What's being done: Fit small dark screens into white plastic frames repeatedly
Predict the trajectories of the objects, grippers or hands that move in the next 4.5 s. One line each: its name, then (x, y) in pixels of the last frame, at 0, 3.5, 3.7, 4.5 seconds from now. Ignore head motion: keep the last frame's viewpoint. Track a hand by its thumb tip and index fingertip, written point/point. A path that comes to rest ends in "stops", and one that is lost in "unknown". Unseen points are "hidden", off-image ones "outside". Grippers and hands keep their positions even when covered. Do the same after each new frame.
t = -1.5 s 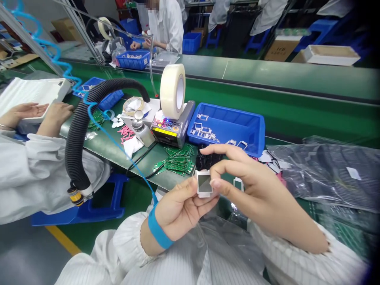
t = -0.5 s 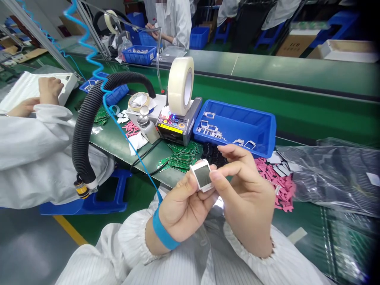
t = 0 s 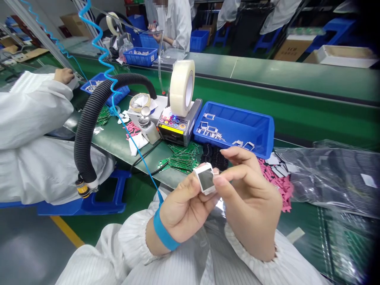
white plastic frame with dark screen: (206, 179) (257, 191) (280, 201) hidden
green circuit board: hidden outside outside (229, 206)
left hand: (200, 175)/(205, 168) (254, 183)/(259, 176) (276, 199)/(276, 181) (223, 188)/(241, 208)
right hand: (216, 175)/(218, 184) outside unknown

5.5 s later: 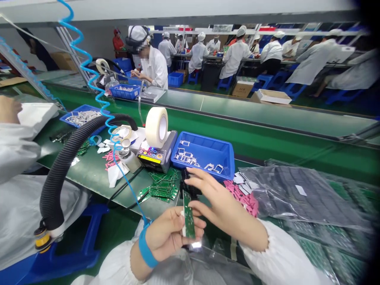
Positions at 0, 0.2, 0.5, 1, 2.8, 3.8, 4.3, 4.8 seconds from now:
white plastic frame with dark screen: (184, 224) (186, 209) hidden hidden hidden hidden hidden hidden
green circuit board: (189, 215) (187, 199) (212, 162) (241, 144) hidden hidden hidden hidden
white plastic frame: hidden hidden hidden hidden (99, 247) (54, 253) (85, 262) (155, 281)
small dark screen: hidden hidden hidden hidden (196, 199) hidden hidden (178, 266)
left hand: (185, 215)/(196, 212) (190, 203)/(194, 196) (193, 194)/(196, 180) (166, 202)/(170, 198) (98, 241)/(105, 239) (54, 247)/(63, 242) unknown
right hand: (195, 199)/(188, 189) (193, 205)/(195, 196) (219, 166)/(221, 163) (236, 142)/(237, 138) (195, 203)/(202, 207) (55, 260)/(60, 251) unknown

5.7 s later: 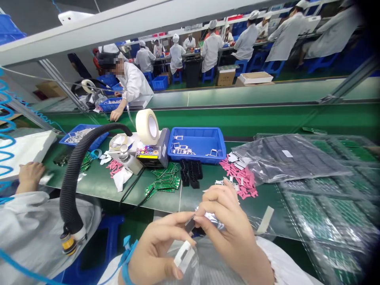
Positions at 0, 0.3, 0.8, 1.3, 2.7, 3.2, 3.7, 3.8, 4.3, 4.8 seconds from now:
white plastic frame: (185, 256) (183, 255) (179, 239) (178, 234) (165, 217) (173, 234) (182, 242) (183, 241) (174, 217) (173, 206)
small dark screen: (191, 224) (189, 223) (183, 213) (186, 209) (186, 203) (184, 207) (187, 208) (187, 208) (183, 200) (187, 197)
left hand: (185, 281)/(197, 243) (183, 281)/(195, 245) (178, 271)/(192, 226) (181, 259)/(191, 222) (158, 208)/(176, 212) (165, 237)/(185, 230) (183, 274)/(197, 233) (184, 272)/(198, 232) (169, 213)/(185, 211) (167, 197)/(184, 202)

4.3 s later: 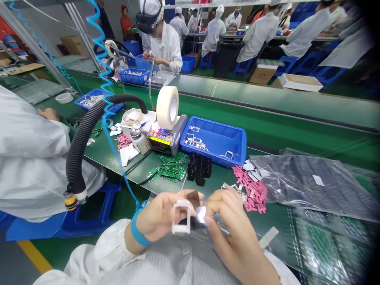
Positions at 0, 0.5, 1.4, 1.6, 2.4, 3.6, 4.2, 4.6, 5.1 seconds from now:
white plastic frame: (182, 217) (182, 204) (185, 200) (186, 188) (201, 197) (197, 198) (200, 191) (187, 196) (179, 191)
small dark screen: (194, 200) (201, 199) (185, 200) (186, 189) (201, 198) (197, 198) (200, 191) (187, 196) (179, 191)
white backing plate: hidden hidden hidden hidden hidden hidden (206, 179) (198, 185) (190, 182)
left hand: (178, 212)/(195, 214) (178, 192)/(196, 203) (179, 198)/(193, 190) (184, 186)/(192, 181) (195, 190)/(213, 197) (191, 193)/(201, 192) (192, 185)/(205, 181) (181, 194)/(196, 189) (173, 188)/(187, 185)
right hand: (210, 212)/(211, 221) (213, 208)/(210, 192) (188, 210)/(185, 187) (180, 230)/(188, 179) (256, 194)/(247, 185) (247, 162)/(248, 161) (212, 182)/(203, 173) (205, 184)/(197, 172) (205, 185)/(201, 187)

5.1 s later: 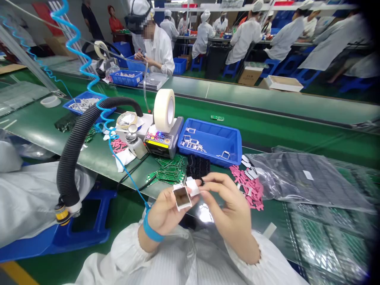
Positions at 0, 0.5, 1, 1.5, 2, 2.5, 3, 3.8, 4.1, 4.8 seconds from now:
white plastic frame: (182, 197) (180, 209) (193, 197) (196, 193) (195, 198) (187, 195) (196, 205) (185, 196) (183, 192) (168, 217)
small dark screen: (182, 197) (180, 210) (193, 197) hidden hidden hidden hidden hidden hidden hidden
white backing plate: (192, 187) (199, 203) (223, 194) (197, 192) (194, 196) (187, 193) (195, 204) (185, 195) (183, 191) hidden
pink connector strip: hidden hidden hidden hidden hidden (255, 197) (201, 214) (188, 206) (187, 200) (169, 220)
left hand: (176, 194)/(189, 190) (172, 200)/(189, 205) (189, 201)/(198, 187) (199, 198)/(199, 187) (191, 193)/(199, 192) (184, 190)/(192, 187) (191, 201)/(202, 197) (181, 192)/(191, 188) (179, 190)/(188, 183) (163, 226)/(169, 215)
right hand: (208, 189)/(204, 191) (210, 206)/(196, 189) (227, 200)/(214, 179) (205, 197)/(197, 195) (263, 196)/(260, 200) (257, 199)/(258, 205) (216, 204)/(212, 211) (198, 200)/(192, 202) (191, 206)/(193, 192) (167, 221)/(170, 217)

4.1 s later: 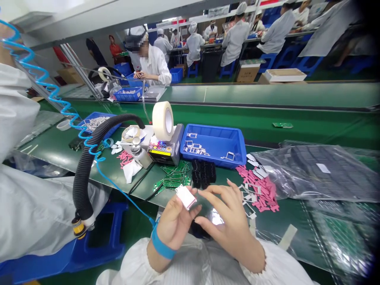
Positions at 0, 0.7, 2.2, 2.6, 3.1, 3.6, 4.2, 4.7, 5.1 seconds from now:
white plastic frame: (186, 197) (175, 224) (106, 230) (103, 232) (102, 233) (136, 235) (137, 228) (135, 227) (143, 224)
small dark screen: hidden hidden (106, 230) (103, 232) (102, 233) (136, 235) (137, 228) (135, 227) (143, 224)
pink connector strip: (191, 204) (176, 226) hidden hidden hidden hidden hidden hidden hidden
piece of clear tape: hidden hidden hidden hidden hidden hidden hidden (157, 162) (239, 229)
left hand: (182, 195)/(191, 188) (170, 233)/(175, 221) (101, 233)/(105, 222) (101, 235)/(103, 225) (100, 237)/(102, 226) (136, 236)/(139, 228) (136, 229)/(139, 221) (134, 228)/(137, 220) (142, 223)/(145, 216)
right hand: (195, 210)/(196, 196) (174, 228)/(178, 224) (168, 155)/(167, 157) (167, 155)/(166, 157) (158, 156)/(157, 159) (208, 221)/(215, 228) (205, 200)/(200, 198) (158, 161)/(161, 168) (240, 230)/(251, 239)

